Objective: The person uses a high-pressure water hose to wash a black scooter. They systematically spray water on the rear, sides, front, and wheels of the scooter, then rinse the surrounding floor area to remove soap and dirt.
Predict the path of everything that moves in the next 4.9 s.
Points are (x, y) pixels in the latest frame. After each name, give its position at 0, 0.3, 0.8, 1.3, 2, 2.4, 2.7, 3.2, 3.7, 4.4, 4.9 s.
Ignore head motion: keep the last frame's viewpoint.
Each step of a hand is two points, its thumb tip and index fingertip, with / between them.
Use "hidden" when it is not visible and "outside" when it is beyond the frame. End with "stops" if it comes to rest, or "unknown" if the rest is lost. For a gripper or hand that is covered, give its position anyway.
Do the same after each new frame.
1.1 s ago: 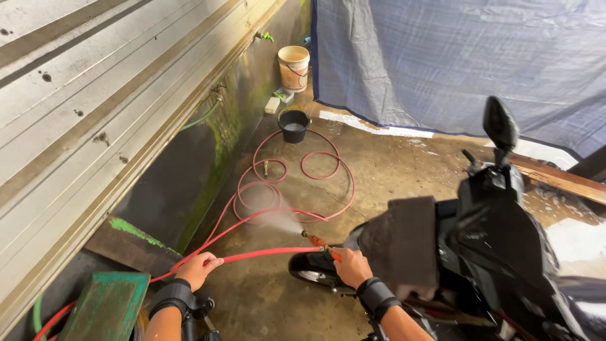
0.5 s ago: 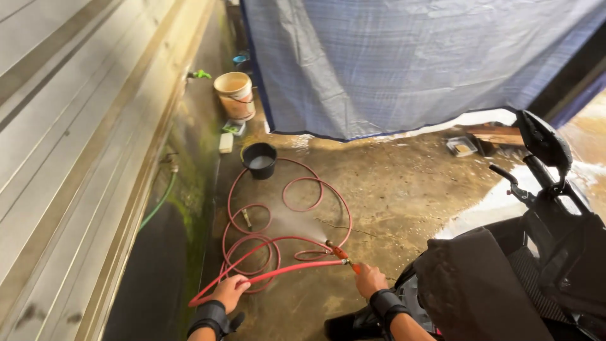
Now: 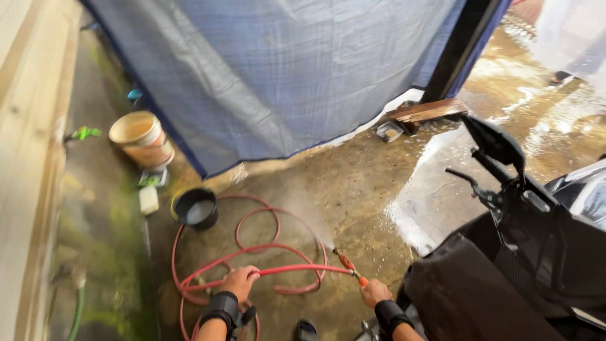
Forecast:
orange spray nozzle: (349, 266) (363, 254) (392, 260) (394, 272) (415, 231) (419, 196) (432, 193) (457, 173) (468, 180) (455, 199) (440, 207)
red water hose: (265, 272) (288, 233) (332, 202) (357, 192) (376, 167) (378, 146) (390, 144) (420, 129) (438, 129) (449, 146) (442, 157)
left hand: (259, 273)/(258, 272) (282, 231)/(282, 232) (329, 198)/(327, 200) (355, 188)/(354, 190) (373, 164)/(372, 166) (376, 146)/(369, 147) (390, 143)/(383, 143) (418, 126)/(412, 127) (439, 126)/(432, 126) (450, 142)/(445, 143) (442, 151)/(438, 154)
right hand: (362, 285)/(371, 288) (370, 272)/(375, 282) (386, 275)/(389, 287) (375, 280)/(374, 293) (402, 240)/(403, 249) (411, 205)/(411, 215) (422, 200)/(424, 208) (443, 177)/(445, 185) (451, 181)/(454, 190) (436, 195)/(435, 204) (420, 201)/(418, 211)

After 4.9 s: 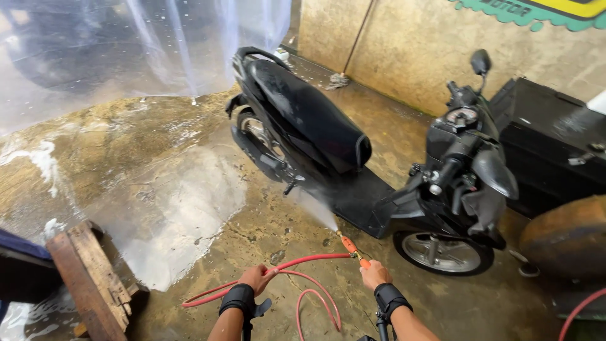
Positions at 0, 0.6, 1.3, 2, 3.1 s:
orange spray nozzle: (351, 247) (421, 321) outside (441, 334) outside
red water hose: (280, 267) (377, 326) outside (403, 338) outside
left hand: (278, 269)/(265, 276) (384, 331)/(370, 326) outside outside outside
right hand: (361, 268)/(368, 266) outside outside outside outside

